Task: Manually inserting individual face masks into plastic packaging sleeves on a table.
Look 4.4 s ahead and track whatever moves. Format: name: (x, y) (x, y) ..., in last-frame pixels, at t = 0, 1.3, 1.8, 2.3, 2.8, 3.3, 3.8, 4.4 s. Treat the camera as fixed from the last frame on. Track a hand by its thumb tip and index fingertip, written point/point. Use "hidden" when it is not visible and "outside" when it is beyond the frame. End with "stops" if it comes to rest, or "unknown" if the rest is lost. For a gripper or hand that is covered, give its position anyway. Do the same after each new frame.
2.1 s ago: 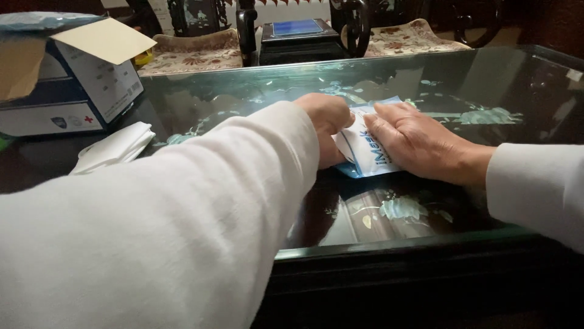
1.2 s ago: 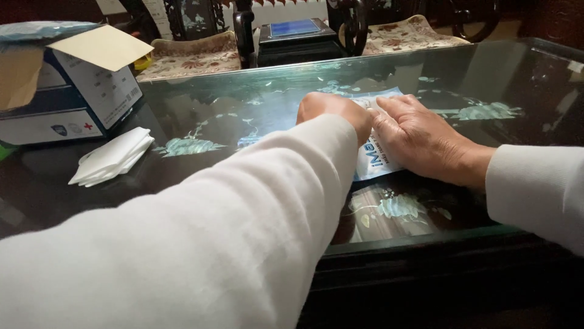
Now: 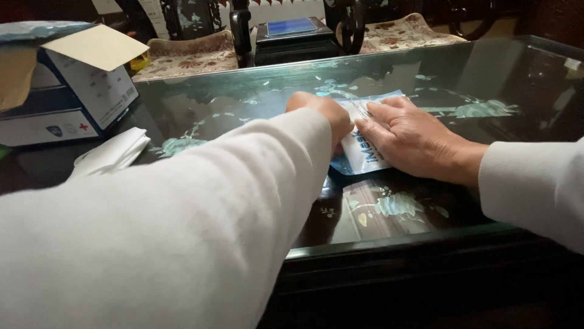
blue and white iMask plastic pouch: (372, 134) (454, 114) (450, 113) (451, 113) (449, 112) (455, 89) stops
white folded face mask: (111, 151) (111, 151) (109, 147) (111, 147) (212, 79) (328, 93) (314, 107) (313, 97)
left hand: (337, 150)/(333, 138) (233, 116)/(229, 111) (113, 165)/(63, 175) (118, 164)/(67, 179) (199, 107)/(195, 109) (302, 108)/(306, 109) (318, 120)/(311, 132) (319, 126)/(313, 128)
right hand: (354, 117)/(362, 105) (448, 107)/(460, 96) (446, 106)/(457, 97) (446, 105)/(457, 96) (445, 105)/(455, 95) (383, 58)/(370, 79) (333, 125)/(334, 129) (338, 115)/(332, 123)

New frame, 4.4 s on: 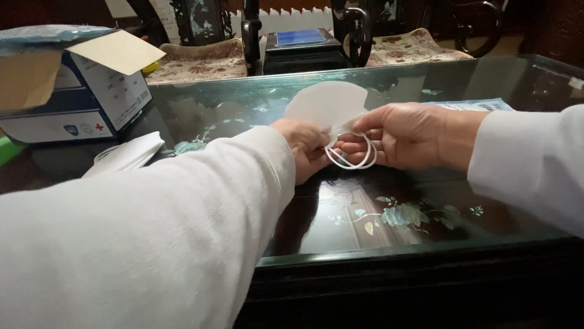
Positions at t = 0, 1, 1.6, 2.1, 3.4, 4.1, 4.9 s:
blue and white iMask plastic pouch: (467, 106) (467, 106) (424, 128) (428, 141) (381, 153) (389, 153) (380, 146)
white folded face mask: (328, 108) (338, 135) (381, 119) (366, 137) (339, 158) hidden hidden
left hand: (330, 135)/(324, 137) (321, 132)/(335, 136) (365, 115)/(370, 115) (344, 159)/(335, 149) (369, 125)/(334, 138) (375, 139)/(343, 133) (336, 154)/(316, 151)
right hand: (351, 126)/(345, 133) (423, 107)/(441, 95) (424, 114)/(424, 121) (385, 129)/(382, 140) (384, 121)/(379, 114) (387, 122)/(388, 110) (370, 140)/(376, 135)

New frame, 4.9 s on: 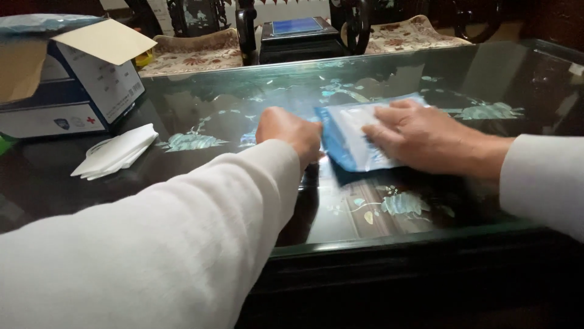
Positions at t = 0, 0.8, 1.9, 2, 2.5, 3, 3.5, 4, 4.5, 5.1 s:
blue and white iMask plastic pouch: (374, 133) (437, 111) (439, 90) (439, 90) (439, 90) (439, 90) (439, 90) (439, 90) (419, 105) (414, 110)
white folded face mask: (115, 151) hidden (319, 112) (323, 115) (322, 102) (322, 95) (334, 104) (328, 131) (328, 128) (368, 112)
left hand: (330, 143)/(310, 141) (197, 118)/(185, 118) (298, 119)/(295, 115) (300, 118)/(300, 120) (320, 122)/(319, 131) (318, 126)/(327, 130) (312, 126)/(320, 128) (279, 85)/(305, 116) (318, 119)/(321, 122) (349, 106)/(355, 101)
right hand: (364, 128)/(371, 123) (436, 102)/(435, 96) (433, 73)/(441, 66) (406, 55)/(402, 63) (328, 115)/(332, 123) (330, 120)/(335, 120) (349, 102)/(333, 114) (341, 122)/(341, 116) (391, 110)/(417, 93) (414, 99)/(407, 110)

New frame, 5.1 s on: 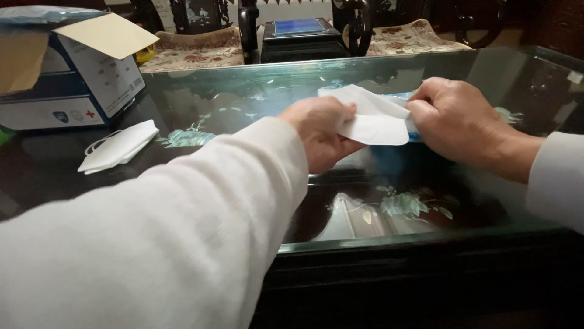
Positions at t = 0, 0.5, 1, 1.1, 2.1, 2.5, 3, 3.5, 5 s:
blue and white iMask plastic pouch: (415, 115) (404, 117) (394, 141) (374, 141) (378, 140) (376, 138) (376, 136) (373, 132) (434, 112)
white folded face mask: (370, 115) (372, 121) (338, 138) (330, 146) hidden hidden hidden hidden hidden
left hand: (351, 109)/(356, 104) (353, 137)/(338, 135) (348, 118)/(352, 124) (346, 103)/(353, 118) (344, 144)/(345, 135) (321, 153)/(322, 140) (338, 120)/(335, 124) (303, 134)/(295, 133) (135, 154)/(76, 160)
right hand: (416, 103)/(408, 114) (399, 113)/(391, 122) (348, 114)/(353, 134) (371, 104)/(365, 119) (374, 115)/(371, 107) (364, 118)/(366, 104) (359, 120)/(361, 106) (372, 125)/(377, 123) (433, 108)/(435, 100)

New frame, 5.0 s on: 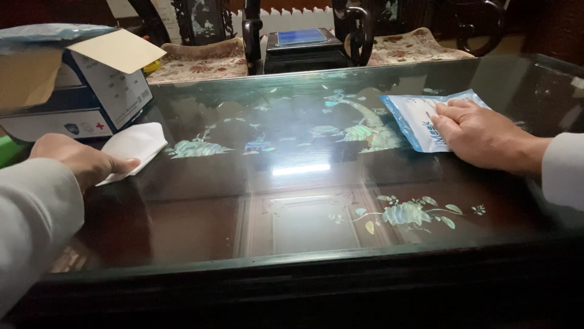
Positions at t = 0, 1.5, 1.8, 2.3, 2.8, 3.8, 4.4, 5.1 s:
blue and white iMask plastic pouch: (433, 121) (434, 104) (434, 104) (434, 104) (417, 117) (395, 138) (360, 146) (365, 148)
white folded face mask: (133, 146) (330, 123) (326, 106) (332, 138) (336, 142) (355, 133) (324, 153) hidden
left hand: (142, 163)/(86, 169) (320, 135)/(324, 140) (317, 137)/(324, 139) (322, 112)/(329, 125) (323, 137)/(329, 134) (353, 145)/(334, 141) (346, 119)/(347, 115) (342, 156)/(344, 148)
right hand: (433, 117)/(435, 109) (346, 133)/(346, 132) (359, 124)/(354, 125) (347, 131)/(349, 131) (397, 127)/(419, 109) (368, 131)/(368, 142) (357, 124)/(355, 127) (362, 122)/(366, 113)

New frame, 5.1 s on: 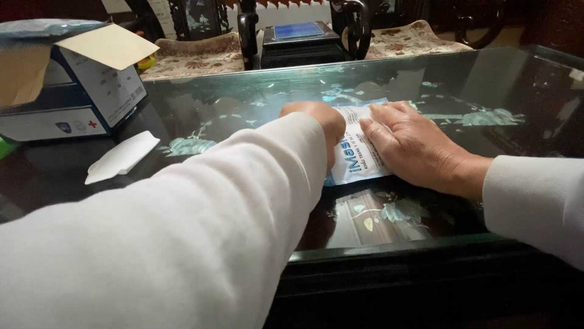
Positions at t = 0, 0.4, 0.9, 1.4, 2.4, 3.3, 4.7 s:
blue and white iMask plastic pouch: (362, 144) (362, 141) (360, 141) (375, 128) (430, 115) (428, 116) (449, 94)
white folded face mask: (122, 156) (122, 156) (122, 156) (122, 156) (120, 156) (173, 108) (334, 113)
left hand: (339, 152)/(341, 145) (314, 158)/(319, 149) (325, 153)/(326, 143) (307, 135)/(298, 138) (121, 167)/(72, 167) (172, 112)/(162, 105) (317, 129)/(321, 134)
right hand: (359, 118)/(363, 108) (360, 117)/(365, 106) (355, 123)/(357, 108) (383, 125)/(390, 131) (438, 109)/(440, 102) (433, 108)/(450, 92) (351, 100)/(336, 121)

